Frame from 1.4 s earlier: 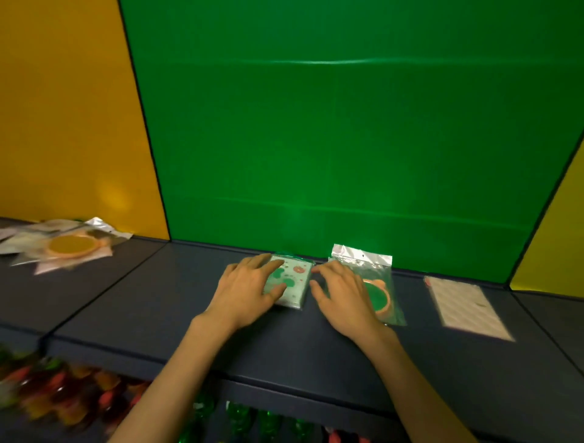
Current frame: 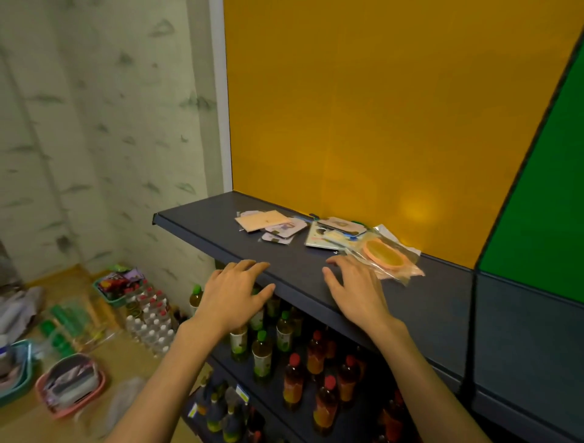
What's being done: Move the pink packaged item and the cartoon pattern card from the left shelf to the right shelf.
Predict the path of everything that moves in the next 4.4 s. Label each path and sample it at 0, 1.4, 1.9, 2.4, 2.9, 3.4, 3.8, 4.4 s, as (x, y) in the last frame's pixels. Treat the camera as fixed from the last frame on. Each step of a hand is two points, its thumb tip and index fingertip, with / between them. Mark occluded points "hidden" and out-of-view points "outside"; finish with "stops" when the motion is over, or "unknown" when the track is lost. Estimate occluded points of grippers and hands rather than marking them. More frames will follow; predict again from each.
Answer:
pink quilted packaged item: (262, 220) (251, 211) (239, 201) (243, 194) (306, 209) (436, 283) (528, 319) (559, 288)
cartoon pattern card pack: (287, 227) (273, 215) (276, 219) (272, 214) (353, 221) (549, 362) outside outside
left hand: (275, 281)/(270, 258) (253, 226)/(243, 214) (235, 203)/(236, 204) (239, 198)/(243, 197) (301, 212)/(306, 209) (421, 279)/(426, 273) (494, 304)/(497, 303) (529, 281)/(522, 275)
right hand: (324, 268)/(327, 260) (278, 221)/(295, 221) (270, 228)/(299, 226) (276, 222)/(284, 222) (368, 238)/(365, 235) outside/(570, 387) outside outside

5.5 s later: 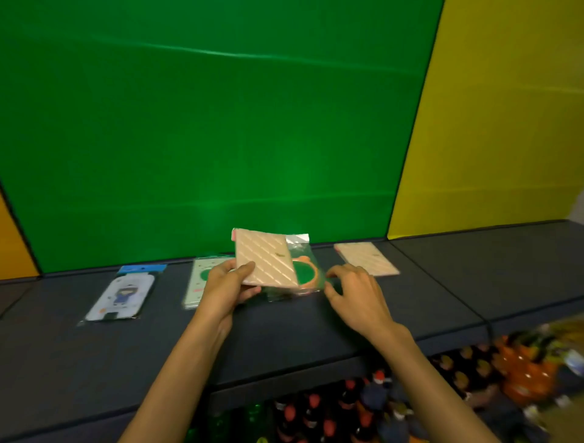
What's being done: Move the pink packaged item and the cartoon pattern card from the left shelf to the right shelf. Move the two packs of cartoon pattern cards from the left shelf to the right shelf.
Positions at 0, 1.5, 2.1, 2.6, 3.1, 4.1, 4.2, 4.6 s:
pink quilted packaged item: (265, 258) (365, 257) stops
left hand: (254, 265)/(253, 262) (371, 267)/(357, 256) (165, 349)/(148, 322) outside unknown
right hand: (328, 281)/(327, 274) (407, 271)/(399, 266) (218, 322)/(210, 307) outside outside outside outside outside

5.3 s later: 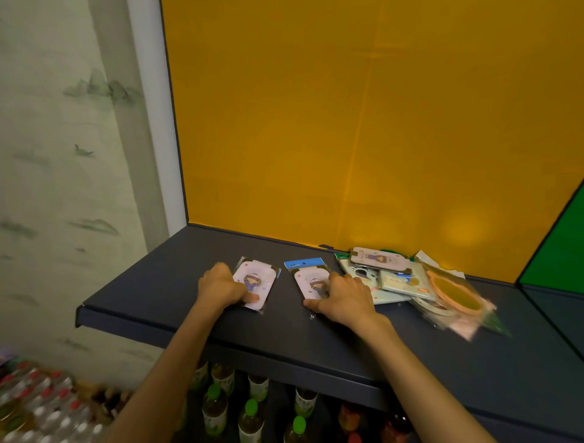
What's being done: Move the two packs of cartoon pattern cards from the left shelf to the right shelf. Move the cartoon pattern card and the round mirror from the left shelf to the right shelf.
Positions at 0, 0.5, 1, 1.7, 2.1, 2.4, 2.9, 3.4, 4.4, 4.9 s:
cartoon pattern card pack: (253, 282) (255, 280) (306, 269) outside outside outside outside outside outside outside
cartoon pattern card pack: (313, 283) (313, 291) (363, 299) outside outside outside outside outside hidden hidden
left hand: (256, 294)/(227, 278) (247, 287)/(244, 279) (297, 278)/(299, 269) outside outside outside outside outside outside outside/(573, 312)
right hand: (303, 300)/(328, 284) (304, 306)/(333, 282) (374, 302)/(374, 293) outside outside outside outside outside outside outside

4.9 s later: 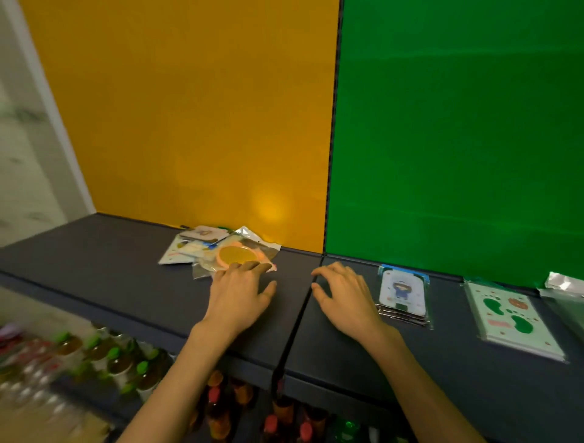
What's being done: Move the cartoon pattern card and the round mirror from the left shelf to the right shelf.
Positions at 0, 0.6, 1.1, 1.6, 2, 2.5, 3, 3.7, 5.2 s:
cartoon pattern card pack: (205, 234) (205, 234) (205, 234) (205, 234) (207, 236) (183, 235) (163, 226) (210, 257) (399, 284)
orange round mirror in plastic bag: (239, 256) (239, 256) (239, 256) (239, 256) (241, 257) (246, 258) (245, 268) (276, 297) (558, 344)
left hand: (275, 281)/(271, 262) (120, 285)/(125, 263) (129, 257)/(137, 243) (188, 232)/(194, 232) (199, 235)/(204, 230) (180, 239)/(174, 241) (156, 222)/(156, 224) (197, 256)/(201, 250) (392, 282)/(384, 289)
right hand: (313, 281)/(311, 270) (179, 279)/(187, 268) (189, 259)/(197, 252) (227, 247)/(234, 240) (237, 248)/(250, 245) (230, 254)/(260, 261) (219, 267)/(252, 289) (269, 309)/(274, 309) outside

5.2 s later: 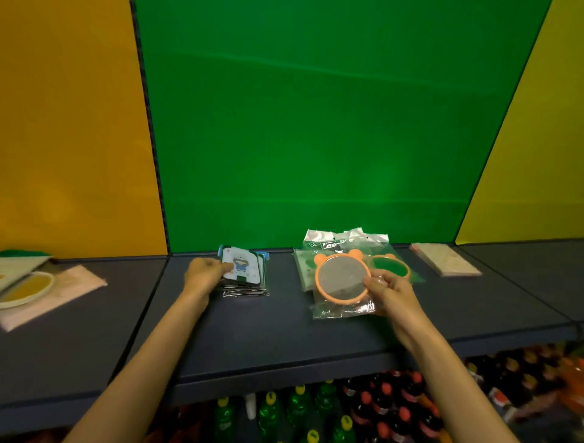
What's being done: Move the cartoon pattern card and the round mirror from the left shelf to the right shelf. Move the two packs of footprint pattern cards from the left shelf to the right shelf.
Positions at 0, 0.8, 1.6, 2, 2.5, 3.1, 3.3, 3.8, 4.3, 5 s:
orange round mirror in plastic bag: (343, 278) (385, 254) (385, 263) stops
footprint card pack with white bear: (16, 269) (16, 269) (16, 269) (16, 269) (16, 269) (16, 269) (16, 269) (16, 269) outside (16, 282)
left hand: (233, 265)/(226, 273) (337, 264)/(327, 250) (331, 262)/(314, 248) (252, 293)/(234, 270) (1, 380)/outside outside outside outside outside outside
right hand: (365, 280)/(359, 275) (407, 252)/(405, 251) (372, 256)/(364, 243) (286, 276)/(276, 259) (90, 324)/(90, 298) outside outside (14, 274)/(24, 276) outside/(12, 288) outside/(19, 283)

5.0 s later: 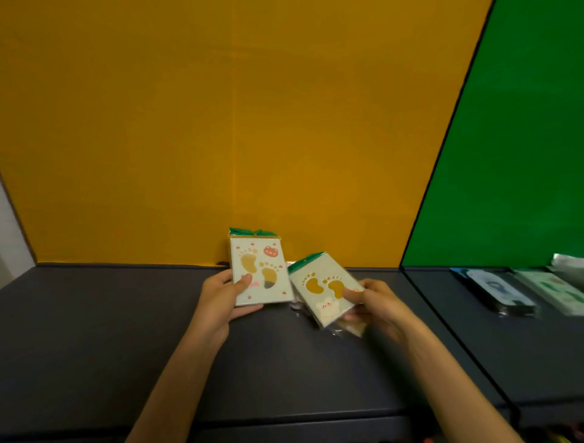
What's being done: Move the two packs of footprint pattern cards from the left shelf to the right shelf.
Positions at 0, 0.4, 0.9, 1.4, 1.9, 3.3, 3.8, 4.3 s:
footprint card pack with red motif: (260, 268) (383, 283) outside outside (583, 268) (583, 286) outside outside
footprint card pack with white bear: (325, 289) (453, 303) outside outside outside outside hidden hidden
left hand: (253, 277)/(251, 270) (374, 293)/(366, 280) (568, 341)/(555, 329) outside (562, 272)/(550, 264) (565, 285)/(543, 289) (576, 284)/(549, 283) (577, 300)/(547, 283)
right hand: (341, 294)/(346, 291) (477, 320)/(470, 315) outside outside outside outside outside outside/(564, 284)

